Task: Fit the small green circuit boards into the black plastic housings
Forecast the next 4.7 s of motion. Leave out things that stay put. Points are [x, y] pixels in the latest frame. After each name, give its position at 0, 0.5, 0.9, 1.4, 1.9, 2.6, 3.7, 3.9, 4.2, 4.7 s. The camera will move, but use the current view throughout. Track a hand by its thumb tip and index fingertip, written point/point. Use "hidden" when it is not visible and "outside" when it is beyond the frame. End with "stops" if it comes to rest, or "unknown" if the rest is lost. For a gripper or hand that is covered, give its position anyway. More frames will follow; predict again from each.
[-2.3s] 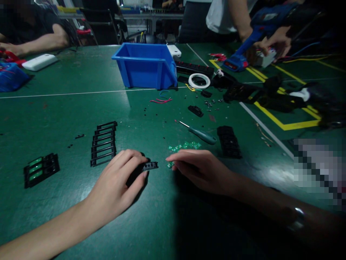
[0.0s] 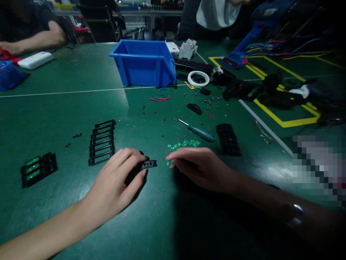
small green circuit board: [169, 162] [169, 162] [169, 162] [171, 176] [171, 181] hidden [169, 188] [169, 186] [169, 187] [172, 186]
left hand: [144, 172]/[149, 164] [144, 172]/[149, 164] [144, 173]/[149, 163] [165, 198]/[169, 184] [172, 189]/[172, 186] [168, 199]/[175, 197] [166, 193]/[170, 196] [166, 191]/[170, 193] [167, 191]/[170, 192] [170, 193]/[175, 178]
right hand: [177, 165]/[167, 161] [178, 164]/[166, 160] [176, 164]/[166, 160] [178, 172]/[167, 163] [179, 182]/[166, 173] [177, 191]/[170, 192] [177, 197]/[175, 196] [178, 196]/[176, 196] [178, 192]/[178, 196] [178, 190]/[181, 194]

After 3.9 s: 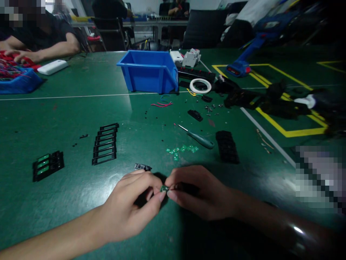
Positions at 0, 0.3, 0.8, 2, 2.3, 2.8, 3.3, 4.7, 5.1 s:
left hand: [161, 192]/[164, 195] [162, 192]/[165, 194] [164, 195]/[169, 180] [164, 193]/[168, 190] [164, 193]/[168, 191] [162, 193]/[168, 192] [164, 194]/[168, 192] [162, 192]/[165, 186] [161, 192]/[163, 181]
right hand: [171, 198]/[170, 198] [171, 194]/[172, 199] [172, 192]/[175, 196] [173, 198]/[172, 196] [174, 199]/[172, 197] [174, 197]/[172, 197] [173, 199]/[172, 197] [172, 190]/[168, 191] [196, 136]/[194, 129]

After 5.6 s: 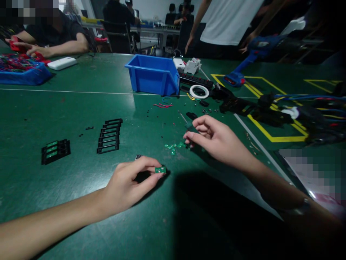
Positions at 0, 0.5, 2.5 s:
green-handled screwdriver: [190, 130] [176, 161] [190, 170]
right hand: [187, 136]/[191, 130] [167, 172]/[169, 177] [186, 180]/[179, 178]

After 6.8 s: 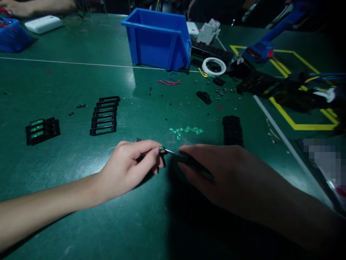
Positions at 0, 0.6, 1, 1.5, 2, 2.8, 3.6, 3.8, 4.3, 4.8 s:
green-handled screwdriver: [188, 160] [180, 160] [178, 159] [192, 154] [192, 153] [192, 152] stops
left hand: [161, 152]/[167, 161] [162, 152]/[167, 161] [161, 152]/[168, 159] [160, 146]/[168, 157] [163, 149]/[169, 166] [163, 148]/[168, 163] [163, 148]/[166, 165] [163, 149]/[166, 166] [164, 146]/[169, 164] [164, 146]/[167, 164]
right hand: [184, 166]/[182, 162] [191, 173]/[180, 167] [192, 174]/[181, 174] [185, 159]/[182, 160] [186, 160]/[181, 158] [185, 158]/[181, 156] [185, 157]/[184, 159] [185, 157]/[183, 158] [185, 158]/[179, 156] [185, 158]/[179, 156]

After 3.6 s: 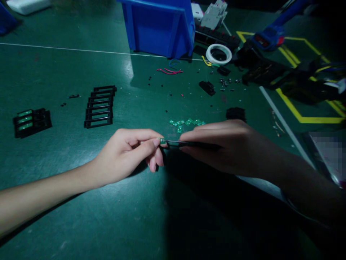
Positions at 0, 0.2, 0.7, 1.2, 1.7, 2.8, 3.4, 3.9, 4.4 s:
green-handled screwdriver: [194, 144] [193, 144] [192, 144] [192, 143] [209, 134] [195, 146] [192, 145] stops
left hand: [163, 141]/[166, 159] [163, 142]/[166, 160] [164, 139]/[169, 157] [164, 138]/[167, 157] [159, 137]/[169, 146] [162, 142]/[166, 156] [163, 140]/[167, 156] [162, 139]/[167, 155] [161, 140]/[166, 153]
right hand: [187, 151]/[185, 152] [186, 150]/[184, 152] [187, 151]/[180, 150] [187, 152]/[180, 149] [191, 145]/[186, 139] [187, 152]/[185, 152] [184, 152]/[179, 150] stops

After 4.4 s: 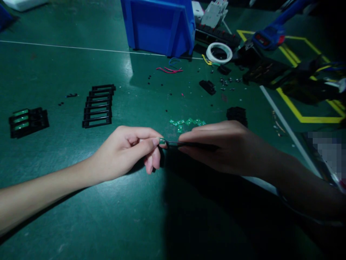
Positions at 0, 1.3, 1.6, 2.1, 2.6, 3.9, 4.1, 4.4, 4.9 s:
small green circuit board: [162, 141] [162, 140] [162, 139] [162, 140] [162, 141] [164, 139] [164, 140] [165, 145] [163, 150]
green-handled screwdriver: [192, 145] [192, 144] [192, 144] [192, 145] [192, 146] [186, 130] [189, 130] [186, 134] [180, 141]
left hand: [161, 140]/[166, 154] [161, 139]/[164, 154] [160, 139]/[164, 154] [160, 139]/[163, 154] [163, 140]/[167, 157] [164, 141]/[172, 147] [166, 145]/[172, 150] [168, 151]/[170, 159] [169, 157]/[173, 162]
right hand: [185, 151]/[181, 150] [185, 150]/[182, 151] [185, 151]/[182, 151] [185, 150]/[183, 151] [185, 152]/[179, 150] [181, 138]/[176, 134] [177, 140]/[180, 138] [171, 143]/[174, 141] [168, 146]/[171, 151]

